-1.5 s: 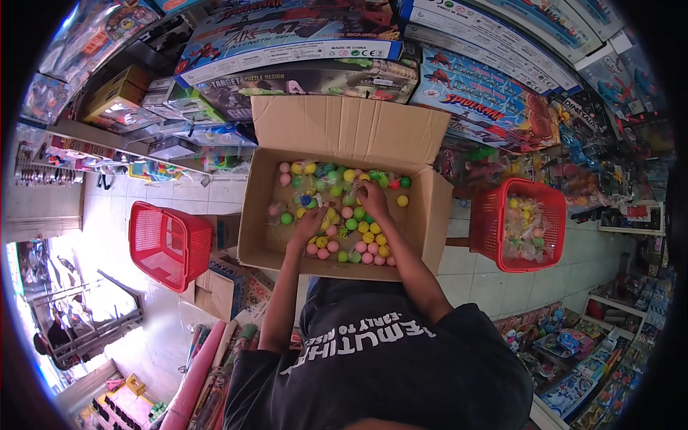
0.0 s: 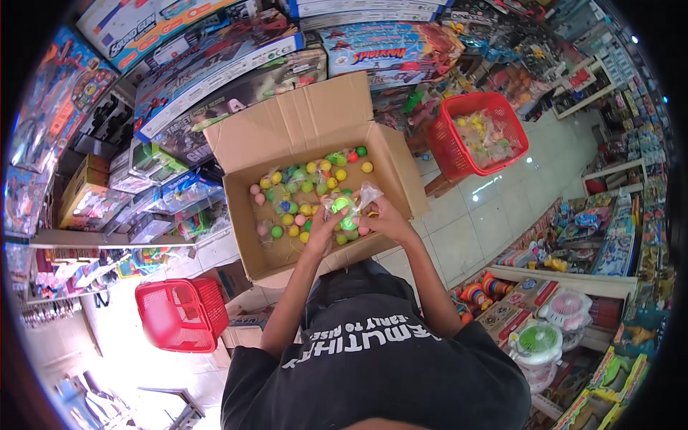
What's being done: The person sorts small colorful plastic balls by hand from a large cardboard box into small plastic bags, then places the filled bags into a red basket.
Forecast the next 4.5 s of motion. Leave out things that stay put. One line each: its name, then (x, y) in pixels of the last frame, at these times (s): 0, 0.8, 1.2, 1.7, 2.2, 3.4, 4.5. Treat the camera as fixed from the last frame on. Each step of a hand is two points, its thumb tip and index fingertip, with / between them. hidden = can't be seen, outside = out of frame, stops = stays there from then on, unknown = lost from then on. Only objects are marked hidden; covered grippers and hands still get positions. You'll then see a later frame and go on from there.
small plastic bag of yellow balls: hidden (445, 215) (488, 220) (499, 185) (498, 128) (496, 117) hidden
small plastic bag of green balls: (346, 211) (472, 215) (510, 220) (523, 190) (527, 131) hidden hidden
left hand: (342, 208)/(342, 197) (441, 201)/(449, 199) (493, 210)/(490, 210) (499, 173)/(494, 179) (497, 122)/(495, 122) (494, 111)/(491, 105) (490, 123)/(493, 116)
right hand: (358, 221)/(356, 201) (485, 216)/(478, 213) (516, 227)/(513, 222) (531, 195)/(527, 192) (535, 137)/(532, 135) (498, 148)/(492, 127) (500, 147)/(495, 129)

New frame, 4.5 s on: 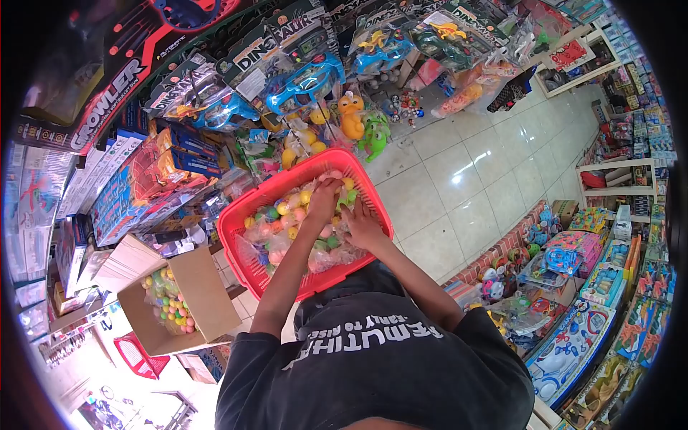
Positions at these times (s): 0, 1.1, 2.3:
left hand: (336, 195)/(342, 182) (309, 281)/(317, 271) (277, 338)/(279, 334)
right hand: (346, 236)/(344, 205) (363, 270)/(365, 262) (329, 316)/(334, 313)

